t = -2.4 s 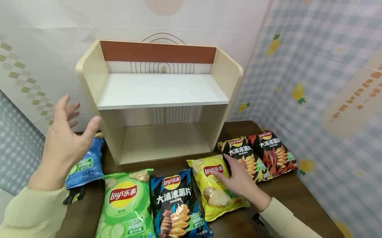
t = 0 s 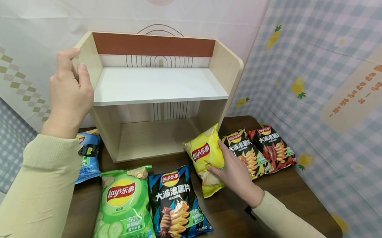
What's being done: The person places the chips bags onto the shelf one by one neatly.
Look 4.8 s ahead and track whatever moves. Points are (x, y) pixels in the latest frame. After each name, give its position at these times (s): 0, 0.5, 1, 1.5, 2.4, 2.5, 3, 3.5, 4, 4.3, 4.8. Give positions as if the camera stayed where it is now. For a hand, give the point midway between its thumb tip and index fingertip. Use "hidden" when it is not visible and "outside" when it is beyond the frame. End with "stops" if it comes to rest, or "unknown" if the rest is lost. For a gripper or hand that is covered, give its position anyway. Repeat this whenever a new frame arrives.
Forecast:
yellow Lay's chips bag: (207, 161) (194, 141) (190, 136) (191, 138) (189, 133) stops
right hand: (214, 154) (202, 136) (197, 132) (192, 144) (186, 143) (186, 142) (187, 141) (194, 145) (196, 160) (193, 175) (188, 181)

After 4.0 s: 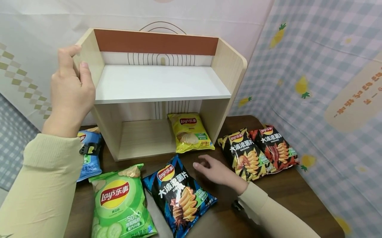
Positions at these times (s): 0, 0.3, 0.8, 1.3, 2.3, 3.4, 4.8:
black and blue Lay's chips bag: (177, 195) (177, 195) (177, 195) (176, 195) (180, 178) (163, 142) (155, 136)
right hand: (197, 160) (194, 175) (189, 180) (190, 182) (193, 166) (177, 135) (156, 148)

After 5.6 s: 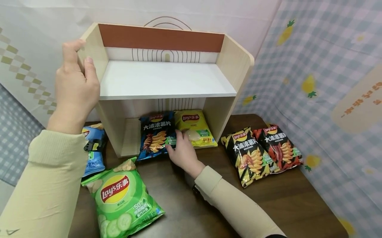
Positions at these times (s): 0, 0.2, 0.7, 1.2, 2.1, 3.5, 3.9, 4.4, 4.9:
black and blue Lay's chips bag: (157, 135) (156, 136) (162, 133) (166, 130) stops
green Lay's chips bag: (122, 199) (122, 199) (122, 199) (122, 199) (122, 199) (120, 198) (121, 198) (137, 193) (143, 194)
right hand: (173, 137) (173, 136) (180, 131) (181, 130) (179, 130) (144, 192) (145, 196) (158, 190) (163, 193)

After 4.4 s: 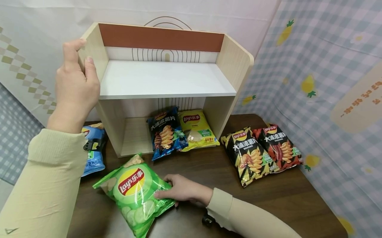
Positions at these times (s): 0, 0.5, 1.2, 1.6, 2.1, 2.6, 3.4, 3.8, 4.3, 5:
green Lay's chips bag: (137, 192) (143, 194) (150, 170) (144, 147) (136, 135) stops
right hand: (158, 190) (163, 192) (167, 171) (157, 153) (149, 137) (150, 141) (155, 159) (156, 156) (184, 155) (245, 137)

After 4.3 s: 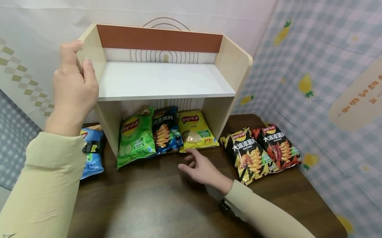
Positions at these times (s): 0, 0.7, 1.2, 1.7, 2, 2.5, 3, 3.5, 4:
right hand: (184, 157) (245, 137) (251, 142) (250, 149) (256, 155) (255, 157) (255, 156) (260, 154) (269, 150)

